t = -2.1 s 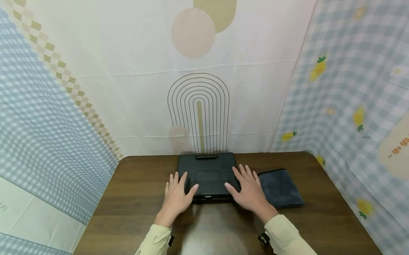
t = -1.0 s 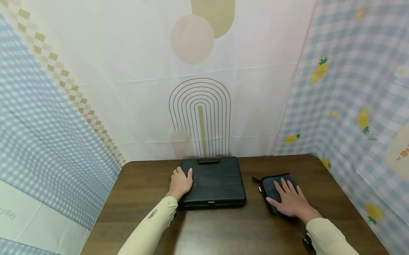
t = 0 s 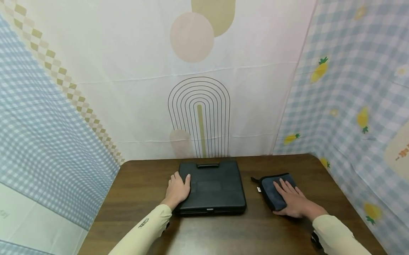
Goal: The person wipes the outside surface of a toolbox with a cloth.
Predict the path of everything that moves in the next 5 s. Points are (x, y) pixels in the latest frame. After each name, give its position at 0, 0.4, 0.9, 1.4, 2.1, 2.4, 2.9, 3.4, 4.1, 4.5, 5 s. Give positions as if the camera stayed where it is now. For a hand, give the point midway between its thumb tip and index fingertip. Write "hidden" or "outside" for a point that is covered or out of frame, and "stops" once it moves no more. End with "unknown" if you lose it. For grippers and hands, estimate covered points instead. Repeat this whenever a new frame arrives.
gray cloth with pink lining: (281, 192) (280, 191) (280, 190) (270, 178) (238, 164) (229, 164) (225, 166) (226, 167) (227, 167) (235, 164) (239, 163)
right hand: (274, 197) (281, 194) (279, 192) (269, 173) (236, 162) (222, 165) (214, 168) (214, 168) (217, 166) (233, 162) (239, 161)

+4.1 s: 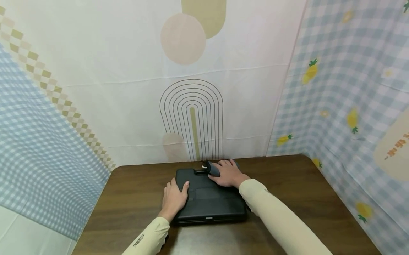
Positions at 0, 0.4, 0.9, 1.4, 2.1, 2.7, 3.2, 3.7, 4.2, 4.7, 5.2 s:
gray cloth with pink lining: (221, 169) (229, 166) (234, 165) (240, 171) (249, 200) (248, 205) (242, 205) (226, 207) (223, 207) stops
right hand: (211, 169) (227, 164) (234, 163) (238, 171) (245, 199) (240, 207) (232, 212) (213, 216) (204, 212) stops

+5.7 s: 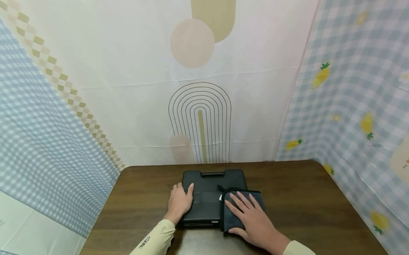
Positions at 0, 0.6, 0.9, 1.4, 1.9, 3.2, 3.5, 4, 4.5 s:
gray cloth with pink lining: (243, 211) (244, 210) (242, 206) (238, 186) (236, 179) hidden (228, 177) (228, 180) (229, 193)
right hand: (226, 215) (228, 211) (227, 204) (227, 183) (226, 174) unknown

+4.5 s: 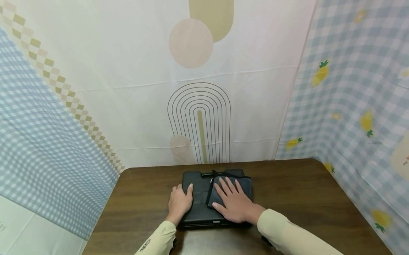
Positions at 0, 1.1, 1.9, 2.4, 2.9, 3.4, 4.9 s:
gray cloth with pink lining: (230, 193) (234, 214) (246, 215) (248, 215) (247, 212) (243, 203) (236, 178)
right hand: (215, 193) (217, 219) (235, 219) (240, 218) (238, 211) (234, 197) (228, 172)

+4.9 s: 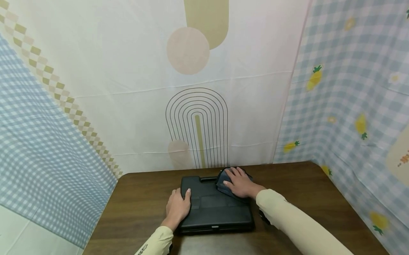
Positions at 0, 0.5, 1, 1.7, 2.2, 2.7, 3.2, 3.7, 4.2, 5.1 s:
gray cloth with pink lining: (234, 182) (231, 181) (220, 182) (223, 183) (226, 204) (230, 218) (231, 218) (245, 216) (245, 213) (236, 183)
right hand: (227, 176) (218, 177) (206, 179) (207, 181) (210, 205) (216, 226) (217, 225) (233, 222) (236, 216) (233, 180)

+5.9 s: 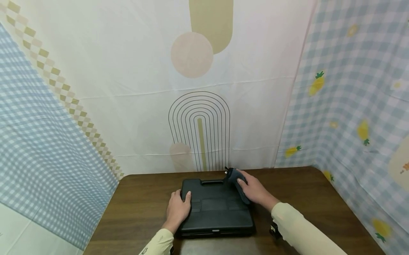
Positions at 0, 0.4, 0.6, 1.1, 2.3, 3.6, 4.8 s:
gray cloth with pink lining: (238, 184) (244, 182) (241, 186) (223, 196) (210, 200) (159, 194) (155, 189)
left hand: (187, 190) (187, 193) (194, 194) (219, 187) (213, 184) (152, 181) (161, 182)
right hand: (238, 173) (242, 172) (241, 174) (221, 180) (212, 189) (229, 180) (230, 178)

